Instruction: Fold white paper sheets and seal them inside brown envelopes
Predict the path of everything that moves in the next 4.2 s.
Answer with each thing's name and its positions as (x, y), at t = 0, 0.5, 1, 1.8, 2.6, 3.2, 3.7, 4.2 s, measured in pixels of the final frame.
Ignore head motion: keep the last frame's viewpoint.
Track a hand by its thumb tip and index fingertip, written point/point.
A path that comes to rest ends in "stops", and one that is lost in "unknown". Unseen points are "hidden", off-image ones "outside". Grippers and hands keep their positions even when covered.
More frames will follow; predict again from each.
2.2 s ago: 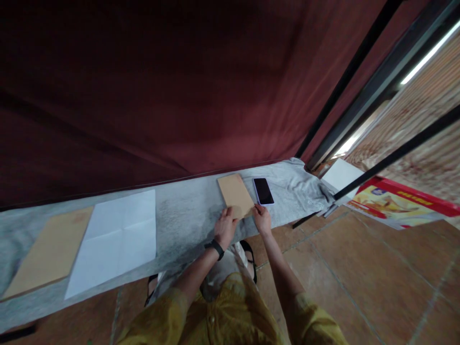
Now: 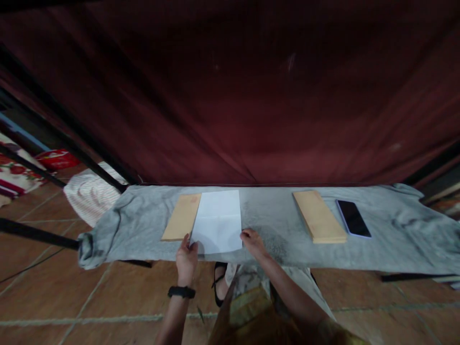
white paper sheet: (218, 221) (233, 218) (261, 219) (260, 218) (260, 221) (257, 213) (257, 218) (262, 183)
left hand: (197, 242)/(192, 235) (217, 240)/(214, 238) (245, 237)/(240, 232) (254, 225)/(255, 216) (248, 214)/(245, 215) (247, 210)/(245, 208) (245, 209)/(243, 208) (241, 204)/(238, 204)
right hand: (243, 236)/(239, 237) (261, 232)/(257, 233) (293, 238)/(291, 235) (273, 225)/(270, 216) (281, 219)/(280, 218) (281, 213)/(279, 214) (284, 211)/(285, 214) (292, 205)/(290, 204)

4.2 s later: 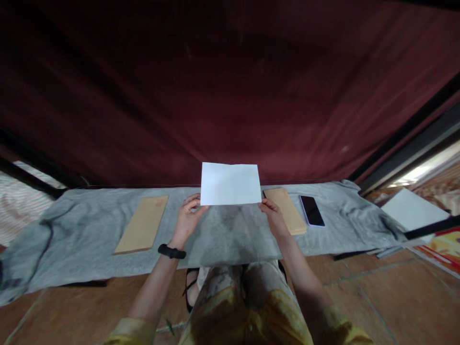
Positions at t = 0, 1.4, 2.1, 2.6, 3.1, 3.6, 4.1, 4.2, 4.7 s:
white paper sheet: (231, 184) (233, 223) (234, 208) (230, 211) (230, 215) stops
left hand: (209, 206)/(206, 206) (217, 230)/(212, 234) (218, 214)/(215, 213) (214, 217)/(210, 219) (211, 222)/(207, 215) (230, 220)/(233, 207) (224, 216)/(224, 205) (223, 216)/(222, 204) (218, 217)/(213, 207)
right hand: (259, 204)/(258, 203) (254, 228)/(253, 218) (258, 215)/(252, 215) (248, 212)/(248, 208) (251, 217)/(251, 208) (229, 211)/(228, 204) (229, 214)/(229, 206) (230, 215)/(230, 205) (241, 215)/(242, 205)

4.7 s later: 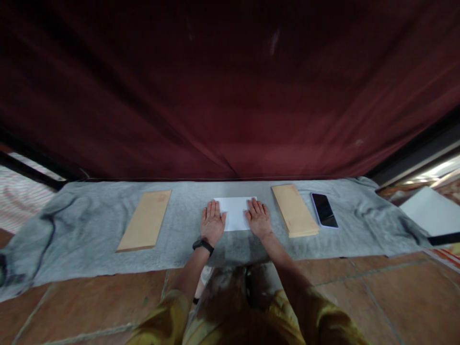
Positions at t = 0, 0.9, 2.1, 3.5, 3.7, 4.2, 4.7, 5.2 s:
left hand: (223, 214)/(218, 203) (220, 217)/(216, 218) (222, 221)/(215, 209) (238, 211)/(239, 201) (238, 216)/(240, 205) (237, 238)/(242, 226) (239, 244)/(242, 234) (239, 244)/(242, 234)
right hand: (247, 212)/(248, 202) (251, 212)/(252, 203) (247, 230)/(243, 232) (241, 237)/(234, 231) (242, 235)/(235, 230) (245, 229)/(240, 228) (239, 226)/(233, 220) (238, 213)/(233, 206)

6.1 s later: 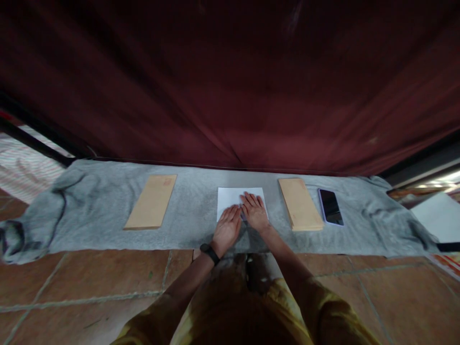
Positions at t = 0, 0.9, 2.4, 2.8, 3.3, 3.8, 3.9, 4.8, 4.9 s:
left hand: (239, 220)/(242, 210) (238, 209)/(240, 197) (237, 207)/(236, 196) (244, 204)/(244, 192) (234, 203)/(231, 191) (224, 205)/(222, 193) (222, 206)/(219, 194) (219, 208)/(217, 199) (215, 206)/(215, 199)
right hand: (243, 206)/(241, 197) (246, 205)/(246, 195) (245, 203)/(243, 193) (246, 204)/(244, 193) (250, 203)/(251, 193) (260, 205)/(263, 194) (263, 205)/(266, 196) (258, 205)/(261, 202) (257, 202)/(259, 202)

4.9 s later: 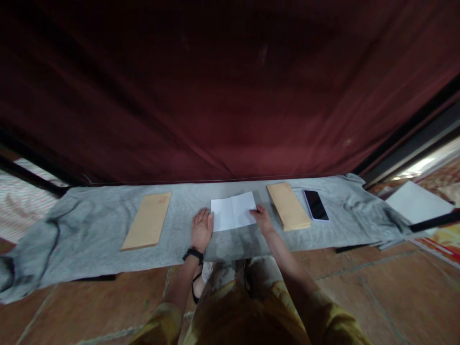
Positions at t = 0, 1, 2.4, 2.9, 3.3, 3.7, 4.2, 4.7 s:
left hand: (211, 217)/(210, 210) (214, 226)/(221, 214) (226, 217)/(224, 208) (244, 224)/(243, 212) (239, 230)/(236, 216) (236, 230)/(236, 220) (236, 230)/(234, 215) (236, 226)/(233, 213)
right hand: (249, 208)/(251, 208) (247, 226)/(239, 225) (246, 220)/(243, 211) (247, 220)/(244, 212) (252, 220)/(245, 211) (234, 214)/(230, 206) (241, 213)/(239, 204) (250, 212)/(248, 204)

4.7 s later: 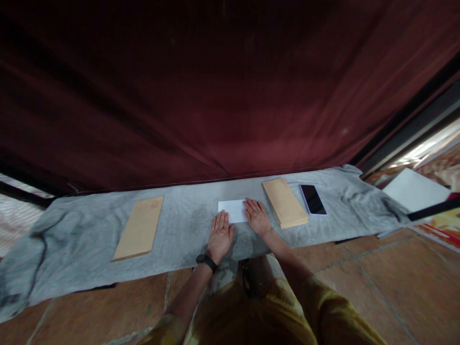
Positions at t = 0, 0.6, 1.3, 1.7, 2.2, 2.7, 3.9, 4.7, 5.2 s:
left hand: (232, 227)/(228, 214) (243, 214)/(242, 203) (235, 216)/(227, 203) (237, 219)/(226, 205) (221, 221)/(218, 209) (218, 221)/(216, 210) (242, 236)/(245, 223) (237, 232)/(236, 215) (239, 217)/(240, 209)
right hand: (246, 211)/(244, 203) (248, 211)/(245, 203) (245, 218)/(245, 205) (248, 220)/(245, 205) (253, 219)/(245, 207) (253, 213)/(246, 206) (247, 207)/(243, 200) (251, 202)/(250, 204) (250, 196)/(247, 194)

